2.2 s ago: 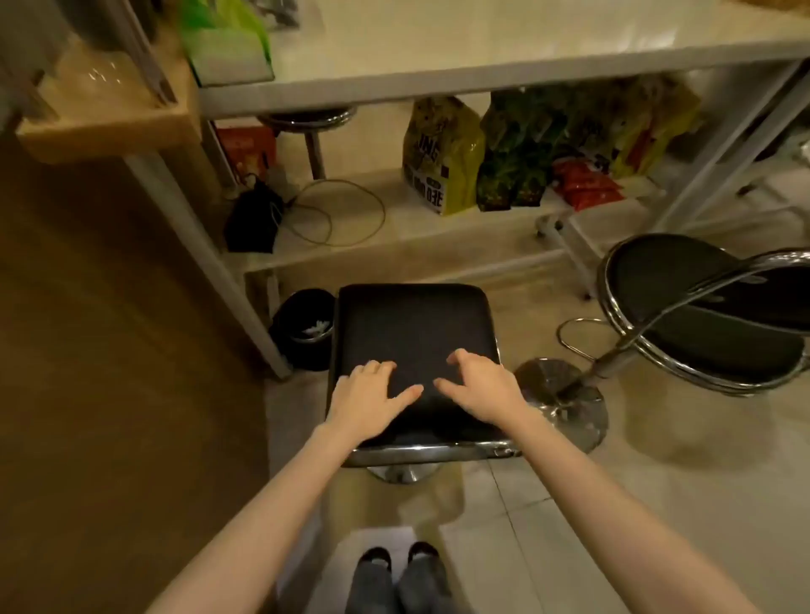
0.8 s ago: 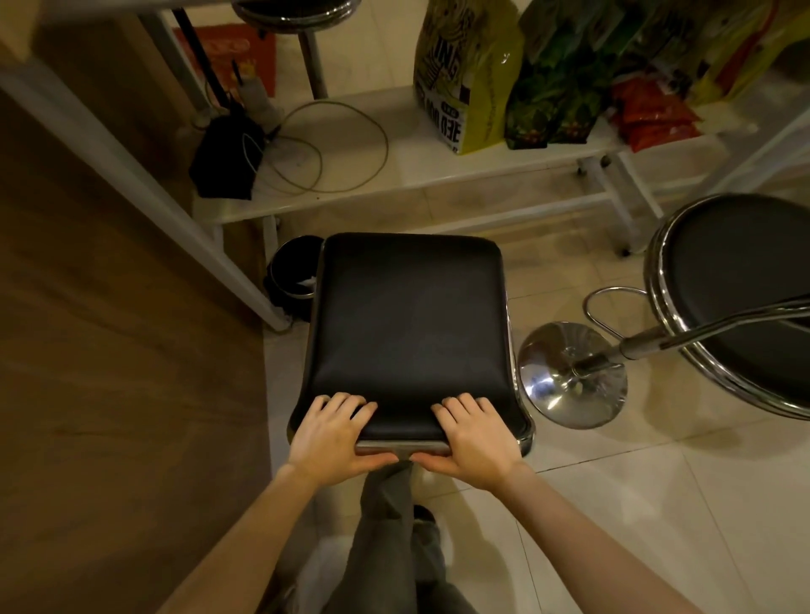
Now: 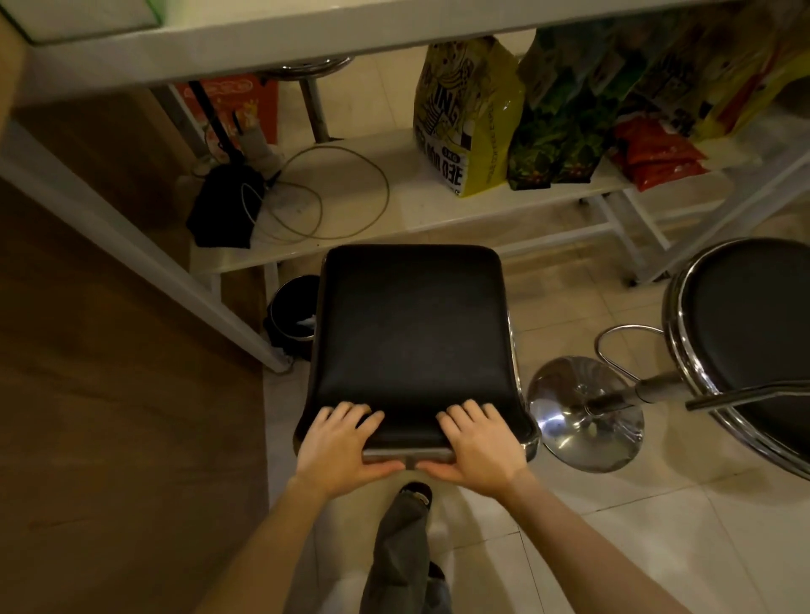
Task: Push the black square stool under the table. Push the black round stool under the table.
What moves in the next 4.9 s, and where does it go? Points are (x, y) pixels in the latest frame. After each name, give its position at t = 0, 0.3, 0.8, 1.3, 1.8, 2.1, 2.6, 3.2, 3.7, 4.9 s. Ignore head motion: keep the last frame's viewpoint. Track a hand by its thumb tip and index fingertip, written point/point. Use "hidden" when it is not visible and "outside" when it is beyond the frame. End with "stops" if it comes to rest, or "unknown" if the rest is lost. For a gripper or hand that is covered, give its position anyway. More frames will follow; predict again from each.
black square stool: (415, 344) (421, 331) (428, 321) (422, 321) (426, 306) stops
black round stool with chrome backrest: (749, 348) (749, 348) (749, 348) (749, 348) (749, 348) (749, 348) (749, 348) (764, 368) (759, 359) (793, 315)
left hand: (403, 453)/(377, 421) (417, 431)/(387, 409) (442, 408)/(406, 398) (457, 416)/(419, 397) (596, 349)/(571, 291) outside outside outside outside outside
right hand: (418, 453)/(444, 422) (432, 434)/(454, 400) (457, 416)/(473, 381) (470, 410)/(475, 364) (581, 323)/(610, 271) outside outside outside outside outside

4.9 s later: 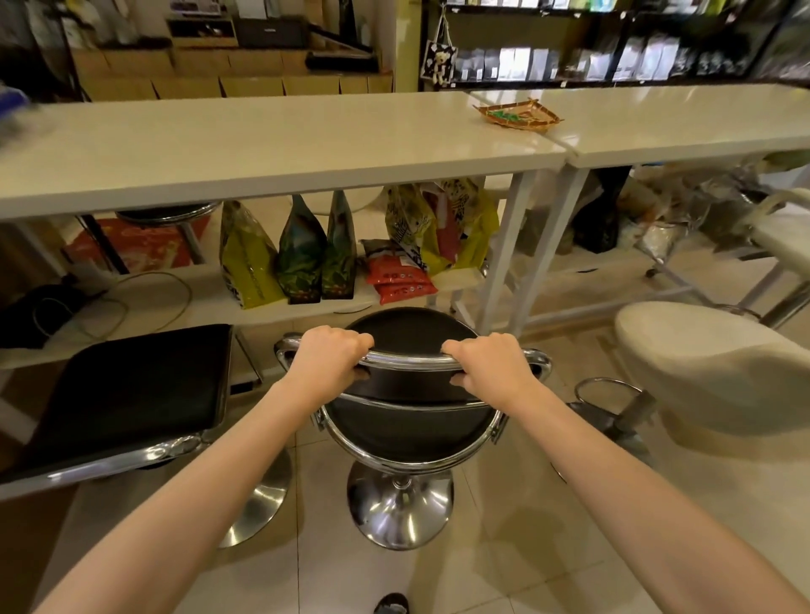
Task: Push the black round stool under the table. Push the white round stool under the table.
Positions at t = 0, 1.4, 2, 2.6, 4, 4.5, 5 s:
black round stool with chrome backrest: (405, 390) (389, 323) (387, 325) (389, 325) (390, 308) stops
left hand: (370, 363)/(366, 345) (350, 272)/(348, 259) (368, 273)/(364, 262) (389, 274)/(382, 262) (769, 309)/(741, 260) outside outside
right hand: (443, 366)/(444, 346) (411, 267)/(407, 250) (427, 266)/(421, 249) (443, 260)/(433, 244) (768, 319)/(782, 273) outside outside

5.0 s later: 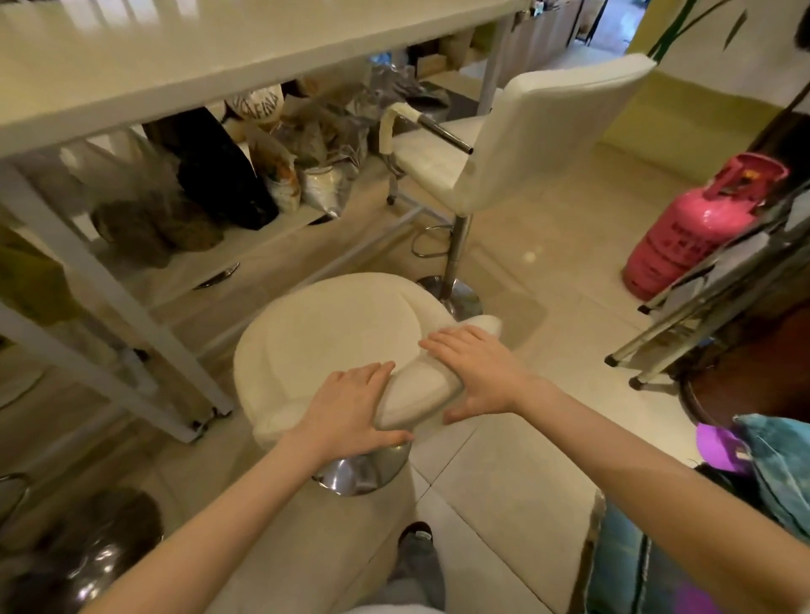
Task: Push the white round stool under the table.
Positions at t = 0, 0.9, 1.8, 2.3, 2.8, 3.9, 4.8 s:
white round stool: (348, 354) (349, 359) (336, 343) (313, 311) (298, 293) (296, 272) (301, 265)
left hand: (415, 434)/(394, 355) (398, 435)/(382, 381) (366, 399)/(361, 351) (324, 347)/(319, 304) (296, 328)/(294, 283) (320, 303)/(309, 270) (345, 277)/(307, 244)
right hand: (439, 418)/(420, 336) (463, 390)/(432, 361) (441, 338)/(419, 329) (402, 302)/(376, 288) (374, 282)/(349, 270) (375, 263)/(346, 243) (377, 259)/(338, 224)

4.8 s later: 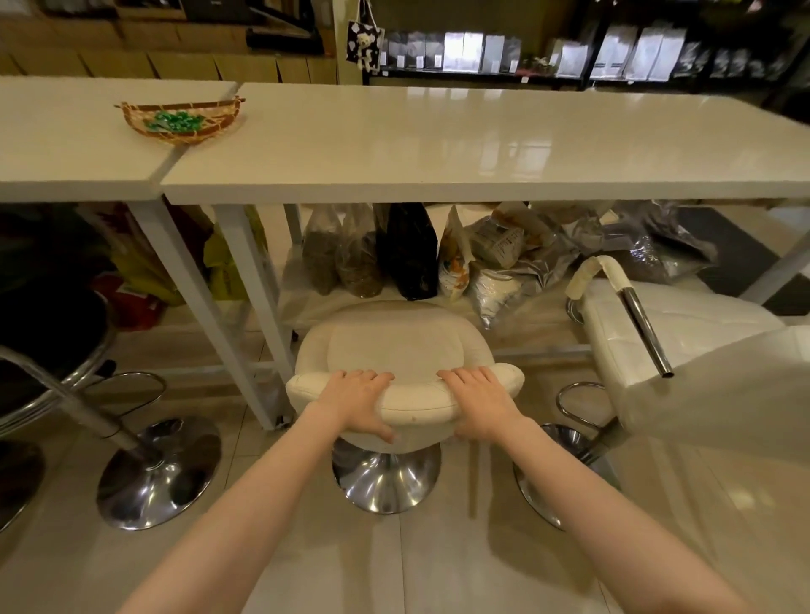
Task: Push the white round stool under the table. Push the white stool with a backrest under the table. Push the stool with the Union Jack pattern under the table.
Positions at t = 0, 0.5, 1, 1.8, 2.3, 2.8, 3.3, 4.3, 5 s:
white round stool: (399, 370) (459, 370) (459, 370) (459, 370) (459, 370) (459, 370) (459, 370) (459, 370) hidden
white stool with backrest and armrests: (702, 367) (702, 367) (744, 385) (713, 380) (673, 371) (667, 375) (659, 367) (630, 345) (630, 345)
left hand: (398, 434)/(393, 370) (573, 307)/(569, 242) outside outside outside outside outside outside outside
right hand: (454, 432)/(437, 368) (555, 358)/(592, 287) outside outside outside outside outside outside outside

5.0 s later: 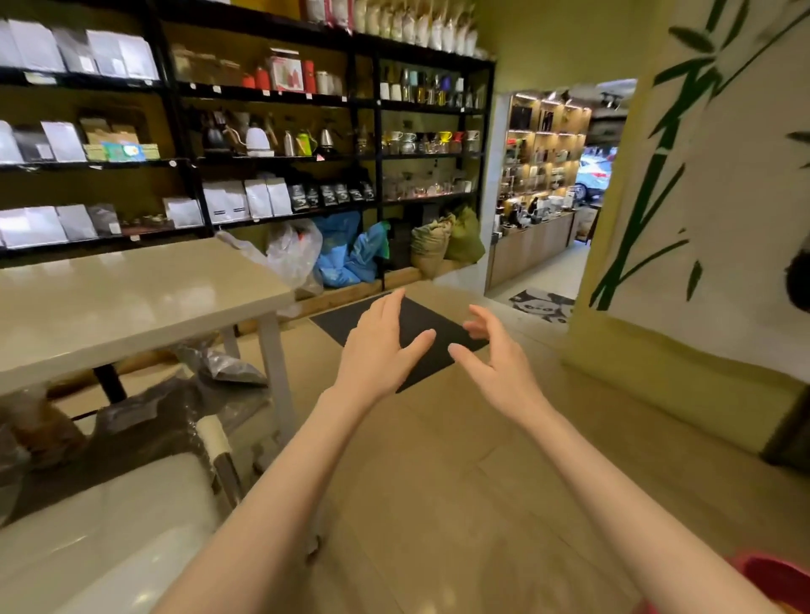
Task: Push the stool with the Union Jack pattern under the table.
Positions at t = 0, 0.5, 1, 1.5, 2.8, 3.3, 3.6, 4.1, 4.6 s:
Union Jack pattern stool: hidden hidden hidden hidden (156, 232) (113, 264) (102, 281) (95, 279) (83, 281)
left hand: (433, 328)/(403, 283) (420, 237)/(401, 211) (381, 206)/(364, 188) (335, 204)/(318, 190) (164, 223)/(143, 223) (121, 250)/(95, 255) (114, 263)/(94, 271) (112, 268)/(110, 273) (103, 270)/(103, 268)
right hand: (451, 342)/(467, 303) (430, 238)/(439, 215) (384, 206)/(386, 190) (338, 203)/(337, 190) (166, 224)/(145, 213) (118, 252)/(87, 247) (103, 272)/(80, 273) (106, 271)/(92, 272) (101, 272)/(81, 280)

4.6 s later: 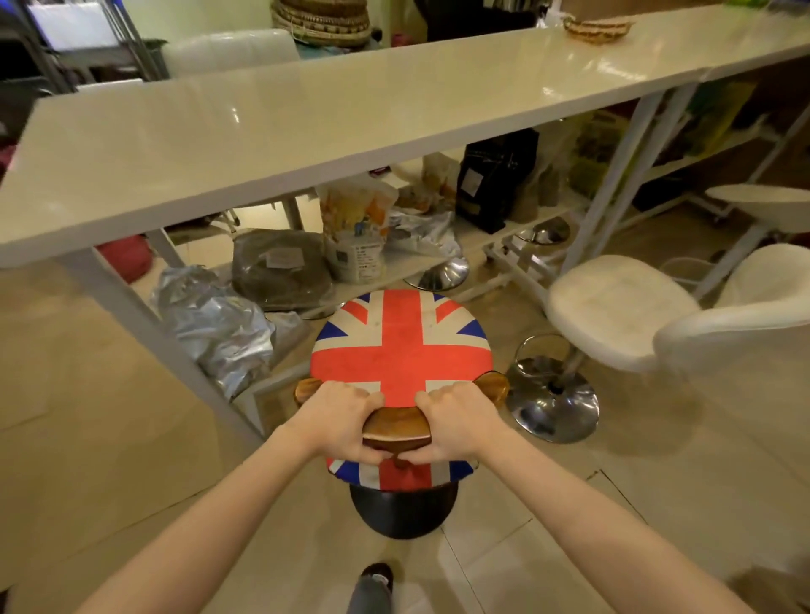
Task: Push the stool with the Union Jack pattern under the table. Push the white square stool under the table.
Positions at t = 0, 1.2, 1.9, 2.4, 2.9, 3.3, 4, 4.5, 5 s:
Union Jack pattern stool: (402, 377) (380, 311) (376, 320) (370, 322) (371, 324) (357, 314) stops
left hand: (391, 452)/(370, 417) (365, 324)/(348, 307) (418, 312)/(393, 301) (425, 310)/(399, 303) (431, 312)/(399, 280) (516, 265)/(499, 216) outside outside/(801, 275) outside/(770, 290)
right hand: (397, 448)/(424, 405) (365, 323)/(390, 298) (415, 309)/(418, 289) (423, 308)/(428, 286) (425, 305)/(407, 260) (500, 268)/(500, 219) outside outside outside/(785, 262)

